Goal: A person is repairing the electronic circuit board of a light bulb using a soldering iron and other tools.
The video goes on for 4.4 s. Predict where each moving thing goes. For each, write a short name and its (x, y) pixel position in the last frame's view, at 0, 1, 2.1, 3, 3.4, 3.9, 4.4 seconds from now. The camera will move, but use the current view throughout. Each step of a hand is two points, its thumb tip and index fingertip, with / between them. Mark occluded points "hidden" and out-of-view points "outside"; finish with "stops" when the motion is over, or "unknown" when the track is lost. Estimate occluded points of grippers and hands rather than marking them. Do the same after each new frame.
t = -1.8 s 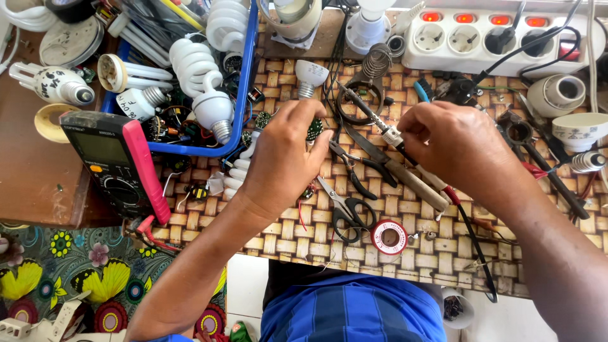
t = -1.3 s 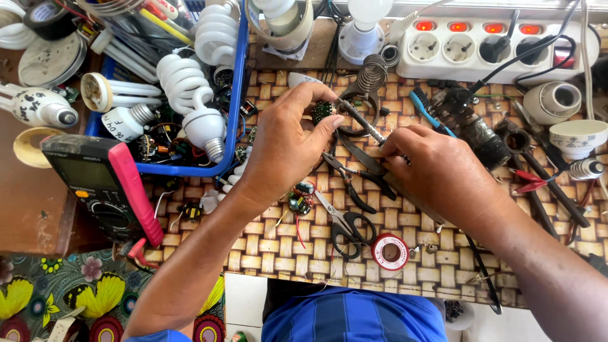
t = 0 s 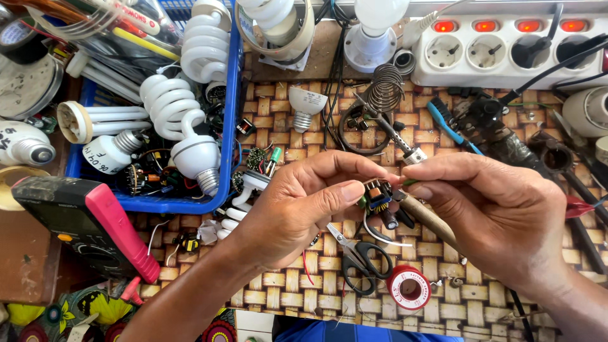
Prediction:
small round circuit board: (378, 196) (380, 195) (379, 192) (380, 191) (380, 190) (380, 180) (345, 199)
small green capacitor: (407, 182) (401, 184) (391, 186) (392, 186) (391, 187) (395, 186) (395, 192)
left hand: (361, 187)/(383, 177) (363, 188)/(373, 182) (364, 189)/(371, 181) (366, 188)/(374, 181) (368, 192)/(373, 182) (364, 189)/(366, 162) (386, 203)/(393, 190)
right hand: (418, 188)/(412, 176) (406, 192)/(416, 179) (396, 197)/(401, 187) (402, 195)/(399, 189) (402, 196)/(400, 190) (406, 193)/(410, 192) (397, 222)/(397, 205)

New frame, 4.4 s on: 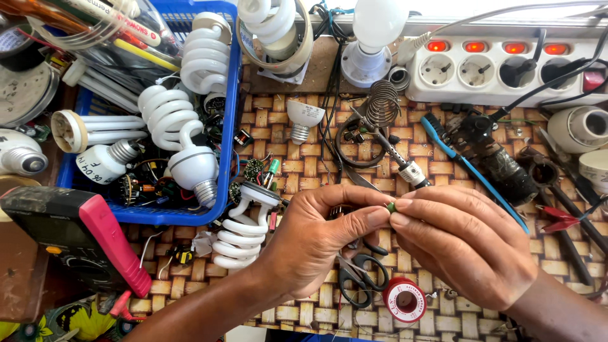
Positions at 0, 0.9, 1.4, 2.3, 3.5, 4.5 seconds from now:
soldering iron: (411, 173) (411, 173) (411, 174) (435, 179) (437, 187) (436, 187)
small round circuit board: (342, 212) (323, 200) (304, 179) (275, 167) stops
small green capacitor: (391, 206) (373, 191) (343, 164) (318, 143) stops
left hand: (383, 216)/(389, 204) (368, 196)/(373, 184) (342, 168)/(342, 159) (313, 150)/(310, 146) stops
right hand: (394, 236)/(394, 219) (398, 201)/(408, 189) (410, 188)/(433, 179) (424, 197)/(455, 179) stops

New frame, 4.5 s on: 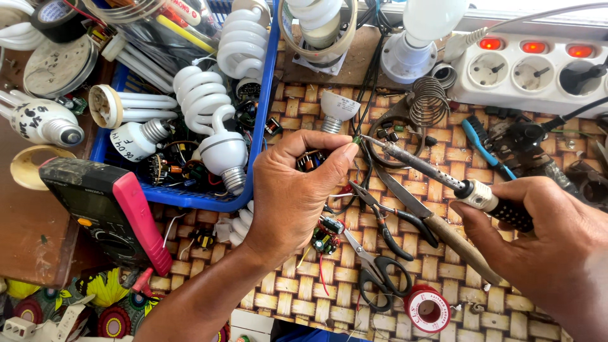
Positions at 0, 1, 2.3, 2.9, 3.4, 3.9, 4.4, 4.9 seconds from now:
soldering iron: (477, 195) (479, 193) (456, 173) stops
small round circuit board: (311, 161) (311, 161) (342, 176) (342, 184) (367, 202) (366, 201) (365, 206) (364, 210)
small green capacitor: (357, 140) (357, 140) (384, 163) (383, 172) (411, 200) (411, 195) (415, 203) (419, 211)
knife with wooden handle: (430, 219) (430, 219) (418, 209) (461, 192) (416, 199) (443, 189) (444, 185) (434, 208)
left hand: (350, 146)/(348, 143) (350, 148)/(348, 144) (382, 169)/(385, 157) (381, 179)/(385, 169) (407, 203)/(415, 191) (409, 205)/(412, 188) (414, 213)/(417, 198) (417, 217)/(421, 207)
right hand: (458, 204)/(497, 193) (459, 201)/(500, 191) (409, 223)/(427, 204) (466, 212)/(469, 191) (427, 212)/(423, 187) (457, 208)/(447, 184) (450, 207)/(442, 186) (438, 222)/(431, 204)

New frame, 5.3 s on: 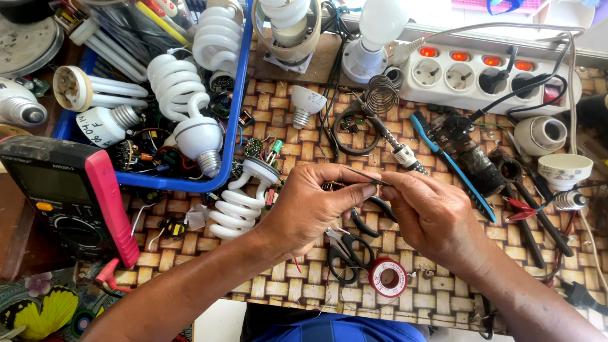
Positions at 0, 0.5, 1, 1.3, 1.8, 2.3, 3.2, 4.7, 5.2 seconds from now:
small round circuit board: (331, 186) (328, 184) (327, 183) (327, 182) (329, 185) (328, 176) (360, 190) (378, 182) (379, 184)
small green capacitor: (376, 184) (369, 174) (365, 175) (366, 175) (369, 177) hidden hidden (393, 177) (394, 177)
knife with wooden handle: (385, 183) (405, 162) (387, 158) (370, 177) (395, 156) (383, 222) stops
left hand: (375, 190)/(378, 180) (367, 182)/(372, 170) (365, 181)/(365, 173) (366, 179)/(366, 171) (368, 187)/(369, 173) (361, 172)/(363, 164) (357, 188)/(368, 172) (374, 194)/(380, 168) (376, 196)/(379, 172)
right hand: (389, 192)/(384, 177) (410, 177)/(404, 160) (396, 180)/(388, 154) (386, 191)/(372, 167) (398, 178)/(390, 156) (377, 199)/(381, 182) (399, 175)/(395, 166) (403, 181)/(405, 179) (399, 180)/(406, 182)

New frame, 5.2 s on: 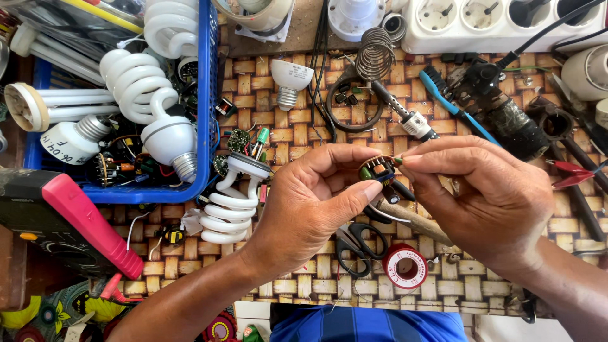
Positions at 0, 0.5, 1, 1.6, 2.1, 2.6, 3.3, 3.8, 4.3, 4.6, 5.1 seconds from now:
small round circuit board: (378, 172) (377, 171) (377, 171) (377, 170) (377, 170) (378, 171) (382, 174) (387, 178) (388, 179) stops
left hand: (375, 188)/(378, 157) (374, 187)/(377, 156) (374, 188)/(378, 156) (373, 188)/(375, 158) (375, 190)/(378, 157) (375, 189)/(377, 159) (370, 178)/(379, 161) (372, 183)/(375, 170) (378, 195)/(389, 159) (379, 200)/(389, 168) (385, 206)/(392, 164)
right hand: (405, 164)/(413, 166) (408, 164)/(412, 168) (403, 166)/(406, 170) (404, 166)/(406, 169) (403, 168)/(400, 173) (404, 171)/(400, 172) (403, 175)/(400, 174) (407, 180)/(403, 175) (415, 178)/(406, 169) (414, 182)/(406, 173) (416, 183)/(410, 170)

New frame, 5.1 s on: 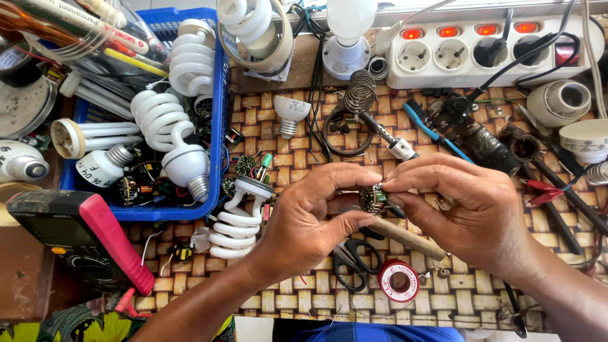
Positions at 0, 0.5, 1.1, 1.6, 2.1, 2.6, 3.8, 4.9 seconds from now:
small round circuit board: (371, 199) (374, 203) (373, 203) (371, 200) (368, 199) (358, 200) (364, 196) (316, 165)
black-handled pliers: (375, 219) (375, 219) (375, 219) (375, 219) (375, 219) (375, 219) (375, 219) (346, 207)
left hand: (370, 219)/(374, 183) (377, 223)/(366, 191) (379, 219)/(367, 195) (377, 217)/(365, 198) (375, 213)/(365, 190) (370, 212)/(362, 184) (364, 206)/(364, 180) (318, 167)/(315, 153)
right hand: (395, 199)/(389, 188) (390, 216)/(383, 199) (389, 210)/(380, 201) (382, 211)/(385, 200) (382, 207)/(381, 199) (374, 223)/(372, 190) (380, 195)/(371, 182) (363, 222)/(350, 209)

